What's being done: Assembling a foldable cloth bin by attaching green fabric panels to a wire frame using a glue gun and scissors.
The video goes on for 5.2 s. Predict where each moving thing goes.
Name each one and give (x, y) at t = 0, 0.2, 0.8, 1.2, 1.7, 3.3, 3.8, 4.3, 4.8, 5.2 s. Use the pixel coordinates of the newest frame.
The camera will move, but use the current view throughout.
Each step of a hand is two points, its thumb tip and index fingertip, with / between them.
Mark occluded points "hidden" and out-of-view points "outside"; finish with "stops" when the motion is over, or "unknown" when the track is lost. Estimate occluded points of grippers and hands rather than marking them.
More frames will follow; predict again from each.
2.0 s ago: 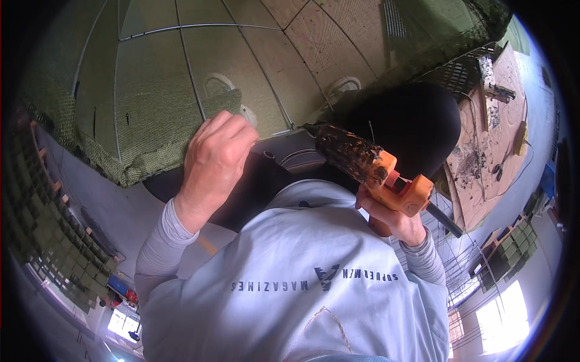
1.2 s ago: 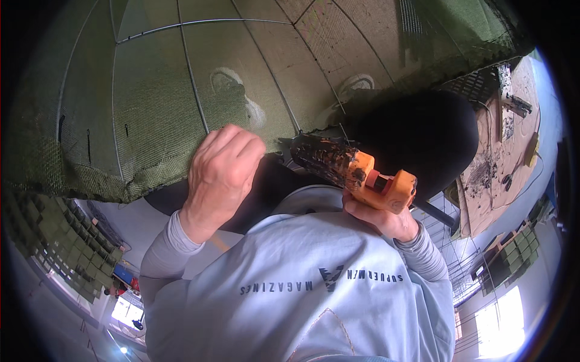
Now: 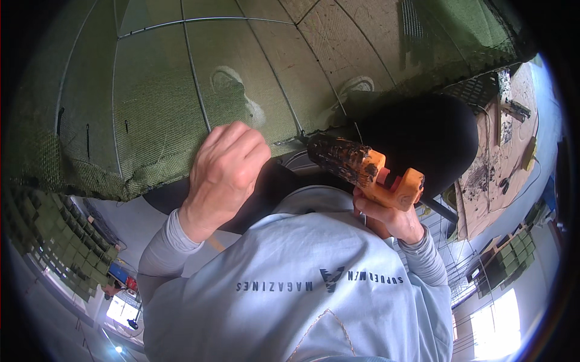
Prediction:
orange hot glue gun: (369, 172) (370, 173) (375, 172) (423, 180) (512, 181) (504, 151) stops
green fabric-covered wire bin: (240, 71) (243, 69) (244, 67) (260, 38) outside (277, 12) outside outside outside outside
left hand: (259, 157)/(258, 158) (259, 158)/(258, 158) (257, 155)/(258, 157) (251, 143)/(249, 142) (252, 131)/(247, 131) (261, 129)/(270, 117) (139, 67)/(142, 51) unknown
right hand: (356, 205)/(354, 193) (356, 208)/(354, 195) (357, 210)/(356, 192) (406, 219)/(406, 182) (510, 181)/(507, 167) (494, 12)/(494, 11) unknown

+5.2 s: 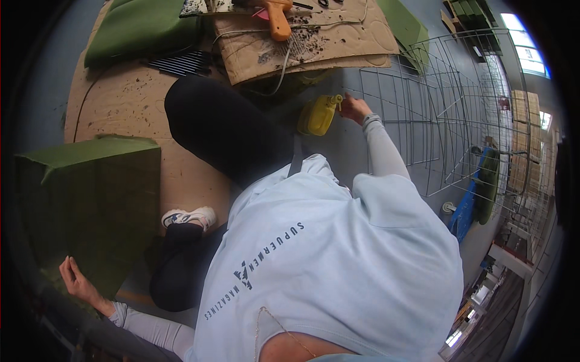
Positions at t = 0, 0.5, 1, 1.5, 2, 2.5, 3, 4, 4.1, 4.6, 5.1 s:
green fabric-covered wire bin: (91, 213) (92, 228) (81, 224) (81, 241) stops
left hand: (72, 261)/(71, 259) (77, 270)/(73, 266) (80, 289)/(75, 286) (106, 188)/(63, 182) (91, 217)/(85, 214) (162, 190)/(162, 191) (156, 186)/(148, 175) (181, 170)/(185, 153) (184, 171)/(188, 155) (146, 197)/(149, 196) (148, 185)/(146, 177)
right hand: (339, 103)/(341, 103) (330, 92)/(329, 100) (336, 76)/(334, 74) (92, 194)/(72, 176) unknown

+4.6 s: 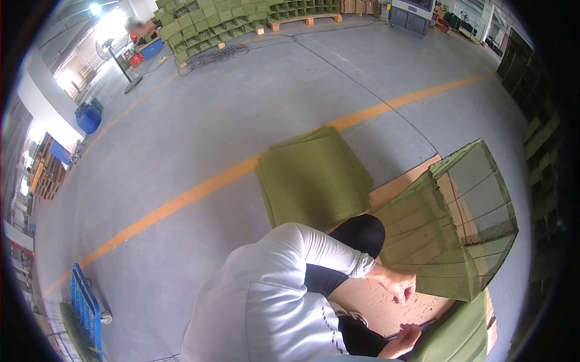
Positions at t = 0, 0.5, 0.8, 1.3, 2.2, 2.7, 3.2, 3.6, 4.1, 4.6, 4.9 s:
green fabric-covered wire bin: (448, 226) (448, 226) (448, 226) (448, 226) (448, 226) (448, 226) (448, 226) (448, 226) (449, 220) (451, 239) (452, 248)
left hand: (401, 307)/(399, 306) (401, 312)/(403, 316) (392, 316)/(392, 319) (416, 297)/(420, 303) (407, 310)/(409, 314) (407, 306)/(408, 312) (393, 311)/(396, 314) (431, 253)/(432, 252) (439, 165)/(429, 161) (462, 155)/(450, 148) (468, 152)/(463, 148)
right hand: (411, 327)/(406, 326) (404, 316)/(408, 313) (397, 318)/(399, 317) (417, 320)/(418, 317) (411, 317)/(415, 317) (410, 316)/(416, 315) (397, 316)/(398, 316) (433, 317)/(429, 319) (494, 259)/(490, 268) (469, 303)/(472, 301) (480, 305)/(472, 311)

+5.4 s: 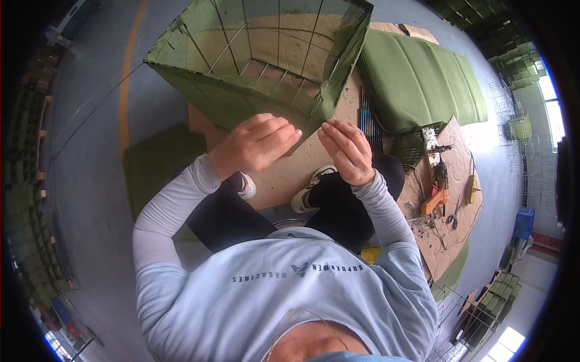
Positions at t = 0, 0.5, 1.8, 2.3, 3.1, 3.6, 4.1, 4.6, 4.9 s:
green fabric-covered wire bin: (267, 68) (265, 55) (264, 61) (264, 65) (258, 64) (255, 63) stops
left hand: (283, 143)/(298, 135) (300, 134)/(308, 125) (303, 127)/(315, 116) (289, 113)/(303, 98) (301, 98)/(301, 94) (274, 107)/(279, 96) (242, 82)/(246, 66) (259, 81)/(257, 78) (259, 96)/(260, 86)
right hand: (328, 151)/(323, 133) (335, 131)/(333, 115) (329, 134)/(327, 118) (328, 127)/(327, 118) (323, 117)/(313, 105) (302, 116)/(297, 108) (283, 108)/(281, 93) (273, 87)/(277, 85) (275, 104)/(280, 99)

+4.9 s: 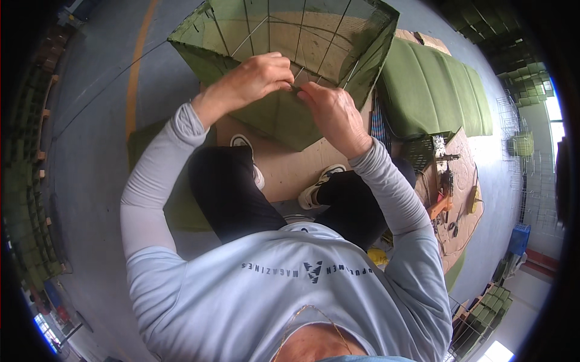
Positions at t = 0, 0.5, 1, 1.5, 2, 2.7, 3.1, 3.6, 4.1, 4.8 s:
green fabric-covered wire bin: (285, 54) (294, 58) (289, 54) (278, 57) (308, 74) (310, 78) (305, 78) (303, 77) (304, 79) (305, 73)
left hand: (288, 87)/(289, 78) (325, 118)/(330, 100) (306, 120)/(295, 104) (316, 119)/(314, 112) (273, 133)/(277, 121) (296, 128)/(293, 123) (286, 126)/(283, 117) (288, 133)/(282, 129) (281, 134)/(278, 126) (261, 149)/(252, 140)
right hand: (303, 97)/(307, 93) (361, 122)/(362, 104) (329, 129)/(324, 100) (330, 103)/(324, 89) (325, 116)/(325, 104) (312, 123)/(307, 117) (322, 110)/(319, 103) (333, 113)/(329, 100) (323, 117)/(322, 107) (302, 128)/(306, 121)

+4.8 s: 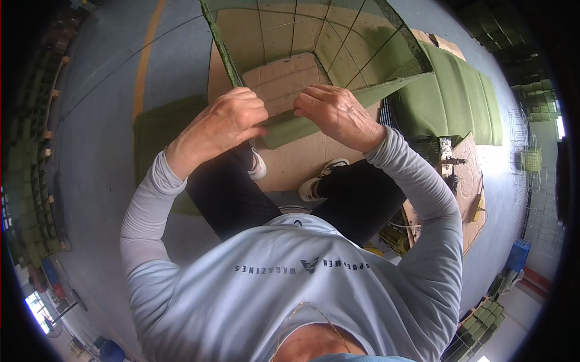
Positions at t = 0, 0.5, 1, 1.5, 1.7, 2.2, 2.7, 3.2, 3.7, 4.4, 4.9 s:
green fabric-covered wire bin: (308, 59) (317, 53) (317, 47) (312, 36) (319, 39) (308, 35) (310, 37) (337, 50) (333, 66) (322, 56) (337, 48)
left hand: (260, 133)/(250, 123) (269, 130)/(272, 112) (292, 116)/(295, 103) (298, 110)/(293, 109) (304, 109)/(296, 109) (303, 111)/(296, 110) (304, 113)/(299, 106) (292, 104)/(299, 83) (269, 95)/(272, 78) (272, 113)/(272, 100) (286, 115)/(283, 105)
right hand: (302, 115)/(306, 108) (294, 118)/(302, 107) (308, 112)/(319, 103) (342, 69)/(344, 61) (407, 24)/(413, 20) (413, 40)/(417, 43) (412, 48)/(417, 46) (490, 114)/(490, 109) (453, 239)/(450, 240) (449, 226)/(449, 227) (457, 240)/(457, 235)

